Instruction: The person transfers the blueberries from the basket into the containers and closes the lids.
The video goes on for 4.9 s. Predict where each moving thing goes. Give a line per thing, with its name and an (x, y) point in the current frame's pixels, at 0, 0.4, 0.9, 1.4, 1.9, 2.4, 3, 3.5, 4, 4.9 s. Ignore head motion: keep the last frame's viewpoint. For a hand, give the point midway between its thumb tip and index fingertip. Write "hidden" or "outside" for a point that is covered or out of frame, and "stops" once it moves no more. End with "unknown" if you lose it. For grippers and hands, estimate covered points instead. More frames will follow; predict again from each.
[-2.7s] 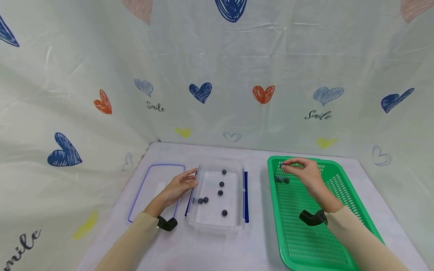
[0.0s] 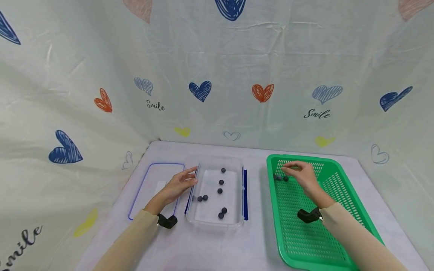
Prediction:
dark blueberry: (285, 178) (285, 178) (285, 178) (285, 178) (288, 177) (291, 173) (287, 171) (279, 171) (266, 171) (244, 174)
right hand: (283, 168) (285, 171) (287, 176) (286, 178) (289, 177) (293, 173) (288, 171) (281, 172) (268, 172) (243, 175)

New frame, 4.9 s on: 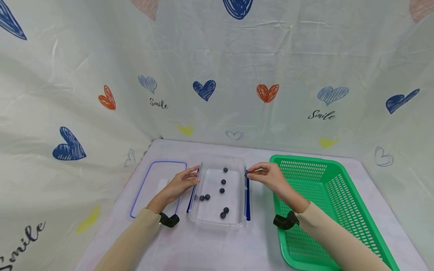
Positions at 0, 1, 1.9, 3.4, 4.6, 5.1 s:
dark blueberry: (247, 174) (226, 193) stops
gray-blue blueberry: (282, 179) (282, 179) (282, 179) (281, 178) (286, 170) (279, 165)
right hand: (246, 175) (246, 172) (275, 167) (282, 179) (286, 171) (280, 165)

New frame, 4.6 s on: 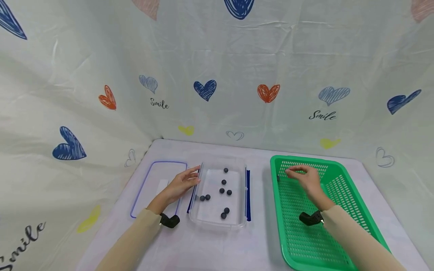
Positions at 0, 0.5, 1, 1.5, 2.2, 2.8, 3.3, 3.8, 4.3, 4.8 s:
gray-blue blueberry: (287, 171) (279, 165) (264, 164) (248, 167) (240, 171) (226, 174) stops
right hand: (287, 171) (281, 166) (265, 166) (249, 168) (240, 171) (248, 168) (267, 164) (279, 164) (281, 169) (280, 174)

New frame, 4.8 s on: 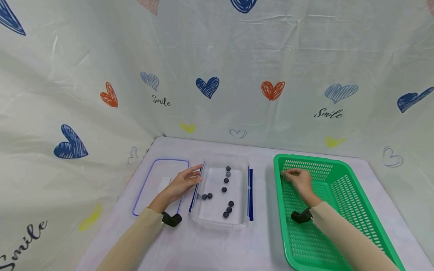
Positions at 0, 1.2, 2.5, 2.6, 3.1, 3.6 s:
dark blueberry: (282, 177) (282, 178) (289, 171) (287, 170) (272, 167) (251, 170)
right hand: (283, 174) (281, 176) (290, 169) (288, 169) (273, 167) (253, 170)

